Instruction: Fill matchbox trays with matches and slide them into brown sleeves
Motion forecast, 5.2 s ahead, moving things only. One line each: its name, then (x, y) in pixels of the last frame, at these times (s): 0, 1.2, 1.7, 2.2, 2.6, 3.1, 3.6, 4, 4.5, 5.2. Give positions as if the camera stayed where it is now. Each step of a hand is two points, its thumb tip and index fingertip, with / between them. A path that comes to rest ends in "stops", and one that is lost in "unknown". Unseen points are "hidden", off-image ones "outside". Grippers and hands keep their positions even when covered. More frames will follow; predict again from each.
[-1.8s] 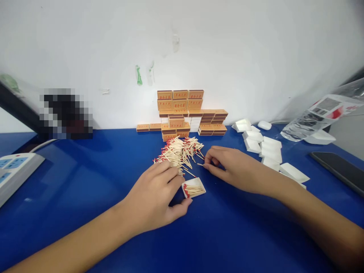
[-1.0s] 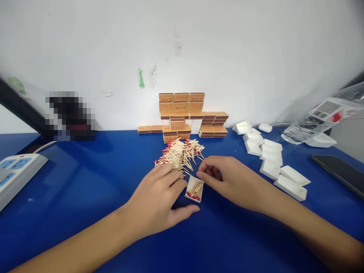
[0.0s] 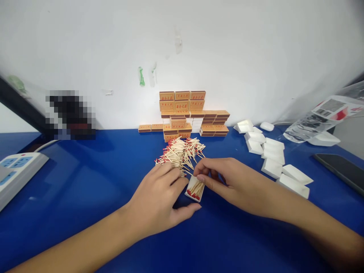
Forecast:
red-tipped match: hidden (203, 152) (209, 153) (192, 183) hidden hidden hidden hidden hidden hidden
red-tipped match: hidden hidden (209, 167) (207, 167) (205, 168) (196, 177) hidden hidden hidden hidden
left hand: (198, 204)/(190, 185) (192, 199)/(188, 188) (189, 194)/(186, 182) (189, 193)/(185, 183) (189, 195)/(187, 182) (191, 196)/(185, 184) (193, 198)/(190, 185) stops
right hand: (199, 176)/(199, 184) (206, 153)/(206, 156) (213, 154)/(216, 159) (198, 184)/(197, 188) (207, 168)/(212, 168) (199, 173)/(203, 180) (209, 159)/(209, 163) (208, 149)/(213, 162) (208, 153)/(213, 159) (209, 158)/(216, 163)

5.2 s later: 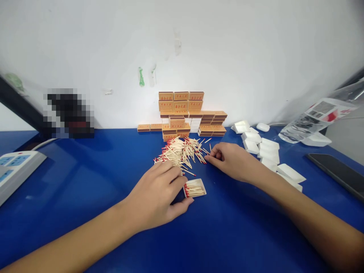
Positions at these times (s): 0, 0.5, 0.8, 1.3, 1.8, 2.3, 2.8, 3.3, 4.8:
red-tipped match: (205, 156) (191, 184) hidden hidden hidden hidden hidden hidden hidden
red-tipped match: hidden hidden (202, 156) (205, 163) (190, 184) hidden hidden hidden hidden
red-tipped match: hidden hidden hidden hidden hidden (199, 159) (200, 159) (203, 159) (203, 171)
right hand: (206, 157)/(213, 162) (194, 181)/(201, 186) (209, 155)/(199, 158) (208, 160)/(209, 164) (194, 181)/(197, 185) (198, 157)/(205, 160) (205, 161)/(209, 165) (207, 154)/(205, 158) (208, 168)/(212, 172)

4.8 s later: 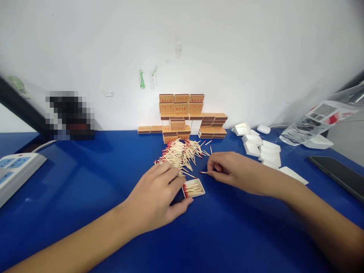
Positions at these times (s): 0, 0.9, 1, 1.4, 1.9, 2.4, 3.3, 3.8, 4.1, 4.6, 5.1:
red-tipped match: hidden (207, 154) (206, 155) (210, 157) (213, 158) (193, 183) hidden hidden hidden hidden hidden
red-tipped match: hidden hidden hidden hidden hidden (216, 151) (207, 154) hidden hidden hidden hidden
right hand: (209, 171)/(213, 175) (210, 156)/(215, 159) (208, 155)/(217, 163) (212, 155)/(210, 157) (215, 156)/(219, 160) (199, 182)/(201, 186) (211, 152)/(214, 157) (200, 170)/(201, 173) (209, 151)/(211, 155) (208, 155)/(211, 159) (216, 158)/(220, 162)

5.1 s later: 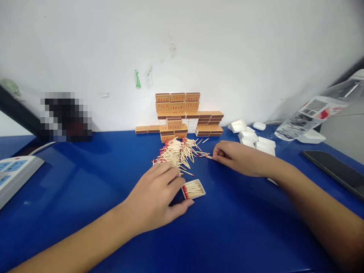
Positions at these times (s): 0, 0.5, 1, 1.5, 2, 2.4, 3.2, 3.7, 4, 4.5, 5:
red-tipped match: (209, 157) (208, 159) (226, 186) (224, 189) (222, 189) (196, 186) hidden hidden hidden hidden hidden
red-tipped match: hidden hidden (208, 163) (219, 186) (221, 187) (196, 184) hidden hidden hidden hidden hidden
red-tipped match: (203, 155) (203, 155) (203, 155) (203, 155) (203, 155) (203, 157) (203, 159) (193, 180) hidden hidden hidden
red-tipped match: hidden hidden (207, 160) (207, 160) (207, 160) hidden hidden hidden hidden (199, 170) hidden
right hand: (213, 155)/(218, 160) (210, 157)/(215, 161) (211, 159)/(215, 164) (224, 180)/(230, 187) (223, 187)/(227, 188) (204, 185)/(208, 186) (208, 158)/(210, 161) (200, 177)/(204, 181) (200, 176)/(202, 181) (202, 169)/(207, 173) (207, 151)/(208, 150)

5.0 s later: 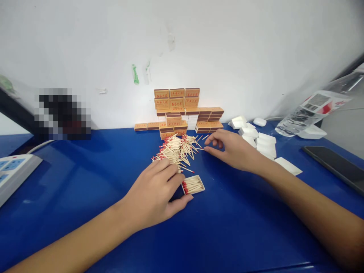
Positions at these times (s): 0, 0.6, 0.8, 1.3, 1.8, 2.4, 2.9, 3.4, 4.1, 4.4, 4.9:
white matchbox tray: (193, 185) (188, 178) (188, 180) (190, 181) stops
red-tipped match: (200, 149) (193, 169) (188, 178) (189, 180) hidden hidden hidden hidden hidden hidden hidden
red-tipped match: hidden hidden hidden hidden hidden (202, 147) (204, 151) (198, 158) (190, 180) hidden hidden
left hand: (191, 194)/(184, 184) (189, 189)/(178, 178) (190, 190)/(180, 179) (189, 189)/(182, 178) (189, 189)/(183, 177) (191, 192)/(183, 181) stops
right hand: (207, 147)/(208, 147) (197, 170)/(201, 176) (189, 174)/(195, 183) (195, 178)/(194, 182) (195, 168)/(198, 172) (203, 146)/(204, 148) (206, 149)/(209, 152) (201, 157)/(204, 161) (195, 178)/(195, 183) (208, 153)/(208, 156) (214, 147)/(216, 152)

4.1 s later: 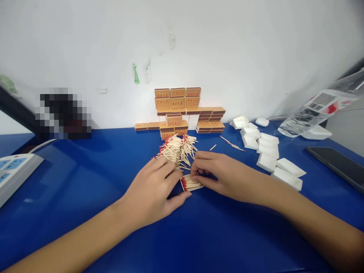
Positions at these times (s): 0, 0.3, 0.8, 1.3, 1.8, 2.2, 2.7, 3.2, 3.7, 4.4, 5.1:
red-tipped match: (213, 148) (213, 148) (211, 150) (191, 180) hidden hidden hidden hidden hidden hidden hidden
red-tipped match: (238, 149) (238, 149) (238, 149) (238, 149) (238, 149) (237, 151) (236, 153) (230, 150) (229, 145) hidden hidden
red-tipped match: (225, 140) (225, 140) (225, 140) (225, 140) (225, 140) (225, 140) (225, 140) (225, 140) (225, 140) (222, 137) (193, 176)
right hand: (195, 178)/(195, 183) (208, 153)/(208, 155) (214, 147)/(217, 152) (195, 181)/(198, 187) (236, 133)/(238, 137) (233, 145)/(237, 147) (231, 150)/(240, 157) (231, 154)/(238, 155) (232, 147)/(234, 148) (222, 138)/(227, 140) (197, 173)/(202, 178)

